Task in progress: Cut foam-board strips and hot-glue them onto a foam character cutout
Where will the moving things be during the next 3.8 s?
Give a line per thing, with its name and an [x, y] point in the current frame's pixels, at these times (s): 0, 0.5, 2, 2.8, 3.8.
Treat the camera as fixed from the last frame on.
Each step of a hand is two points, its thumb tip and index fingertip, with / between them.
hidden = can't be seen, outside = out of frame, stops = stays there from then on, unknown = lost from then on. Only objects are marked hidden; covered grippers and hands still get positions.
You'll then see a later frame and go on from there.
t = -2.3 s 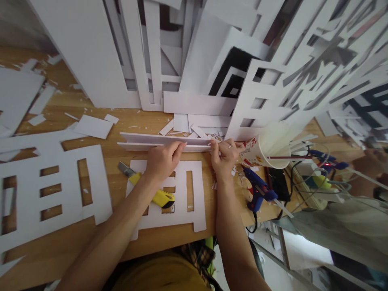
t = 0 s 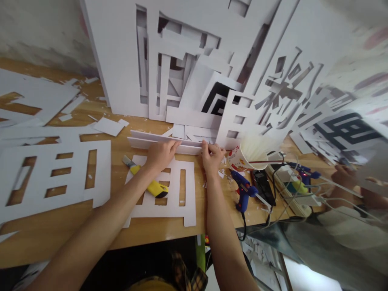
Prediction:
foam character cutout with glued strips: [165, 181] [167, 173] [167, 158] [161, 180] [164, 176]
left hand: [179, 142]/[175, 149] [178, 142]/[177, 148] [172, 148]/[166, 158] [162, 205]/[167, 201] [156, 196]/[169, 191]
right hand: [205, 141]/[203, 155] [206, 141]/[205, 154] [214, 144]/[205, 151] [198, 149]/[197, 147] [170, 204]/[174, 189]

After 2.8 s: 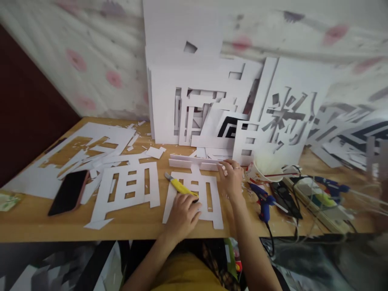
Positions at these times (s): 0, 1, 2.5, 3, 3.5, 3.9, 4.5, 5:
yellow utility knife: [181, 188] [179, 187] [125, 167] stops
foam character cutout with glued strips: [194, 189] [195, 187] [194, 191] [192, 190] [190, 190] [188, 191] stops
rectangular white foam piece: [155, 152] [155, 152] [155, 151] [156, 155] [187, 172] [187, 171] [189, 171] [190, 173]
left hand: [197, 207]/[200, 205] [191, 201]/[200, 198] [153, 153]/[157, 147] [156, 152]/[154, 149] [185, 175]/[187, 178] [186, 175]/[188, 176] [193, 179]/[191, 175] [196, 179]/[194, 174]
right hand: [218, 166]/[218, 164] [201, 209]/[203, 198] [206, 207]/[204, 199] [203, 213]/[201, 203] [199, 219]/[196, 214] [199, 219]/[196, 213] [199, 220]/[197, 213] [192, 188]/[195, 186]

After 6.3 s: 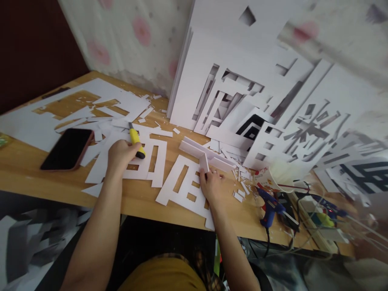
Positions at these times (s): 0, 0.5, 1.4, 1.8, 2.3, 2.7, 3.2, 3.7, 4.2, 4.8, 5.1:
yellow utility knife: [136, 141] [129, 154] [177, 155] [179, 157] [181, 156] [181, 155] [181, 155] [183, 154] [166, 135] [204, 183] [232, 201]
rectangular white foam piece: [204, 163] [204, 163] [204, 163] [204, 164] [204, 164] [204, 164] [204, 164] [204, 165] [209, 163] [212, 179] [223, 189]
left hand: [139, 146]/[137, 153] [131, 162]/[127, 161] [172, 155]/[177, 153] [174, 155]/[179, 154] [175, 153]/[181, 153] [175, 153]/[182, 153] [174, 153]/[182, 153] [176, 152]/[184, 151] [164, 145]/[166, 139] [209, 188]/[207, 190] [219, 208]/[228, 205]
right hand: [202, 170]/[201, 176] [201, 170]/[200, 177] [201, 170]/[200, 178] [201, 169]/[200, 179] [201, 170]/[199, 178] [201, 169]/[200, 178] [201, 169]/[199, 178] [201, 170]/[200, 178] [206, 169]/[203, 182] [219, 203]/[210, 216] [225, 203]/[223, 196]

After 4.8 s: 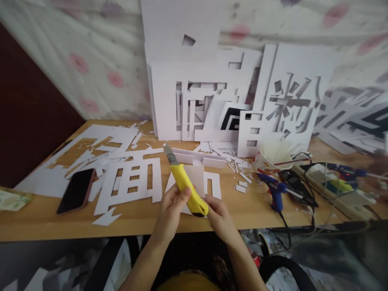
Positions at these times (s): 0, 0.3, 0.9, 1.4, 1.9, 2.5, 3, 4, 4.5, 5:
yellow utility knife: [186, 184] [219, 193] [226, 218] [217, 224] [216, 224] [208, 225] [204, 224] [202, 225] [201, 224] [199, 227]
rectangular white foam piece: [195, 179] [208, 185] [201, 190] [194, 198] [194, 199] [192, 195] [190, 193] [186, 192] [186, 187] [175, 177]
left hand: [189, 187]/[193, 190] [208, 203]/[217, 198] [201, 191]/[196, 176] [195, 197]/[191, 188] [195, 198]/[191, 189] [176, 194]/[178, 191] [171, 191]/[175, 187] [168, 188]/[172, 186] [167, 183]/[171, 182] [150, 172]/[159, 177]
right hand: [203, 198]/[203, 214] [211, 196]/[211, 191] [220, 225]/[210, 210] [209, 235]/[202, 209] [209, 232]/[200, 210] [203, 230]/[190, 218] [197, 229]/[191, 216] [196, 229]/[190, 223] [195, 228]/[189, 223] [194, 232]/[192, 237]

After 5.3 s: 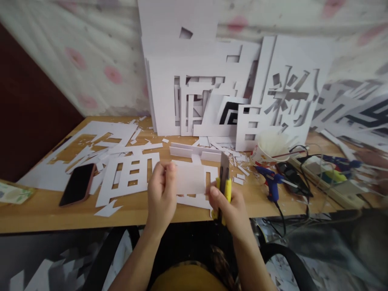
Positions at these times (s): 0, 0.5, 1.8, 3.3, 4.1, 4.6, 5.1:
yellow utility knife: [224, 190] [222, 189] [218, 186] [202, 188] [170, 171] [174, 181] [174, 181]
foam character cutout with glued strips: [195, 176] [195, 176] [195, 176] [192, 178] [194, 183] [191, 178] [186, 179]
rectangular white foam piece: [190, 179] [196, 193] hidden hidden [145, 154] stops
small white foam strip: hidden hidden [205, 180] [193, 156] stops
left hand: [173, 163]/[174, 174] [190, 173]/[190, 206] [204, 191]/[198, 178] [193, 156]/[195, 150] [195, 155]/[194, 154] [191, 155]/[195, 152] [188, 166]/[183, 171]
right hand: [206, 190]/[207, 202] [209, 185]/[210, 198] [207, 174]/[209, 189] [204, 193]/[206, 188] [172, 170]/[175, 171] [195, 156]/[196, 161] [191, 158]/[195, 165]

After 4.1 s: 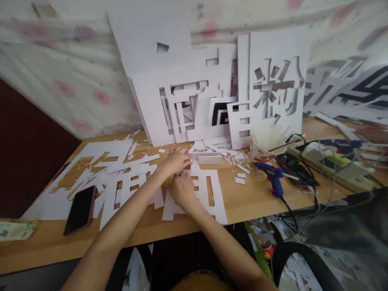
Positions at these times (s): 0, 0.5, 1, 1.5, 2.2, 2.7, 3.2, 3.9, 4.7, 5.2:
yellow utility knife: [170, 181] [175, 190] stops
foam character cutout with glued strips: [195, 189] [191, 185] [185, 187] stops
left hand: [192, 161]/[192, 160] [188, 161]/[191, 158] [186, 173]/[183, 179] [186, 173]/[185, 179] [183, 167]/[191, 157] [179, 169]/[192, 158] [180, 169]/[192, 158] [177, 162]/[184, 157] stops
right hand: [171, 180]/[175, 181] [192, 162]/[194, 166] [189, 164]/[194, 171] stops

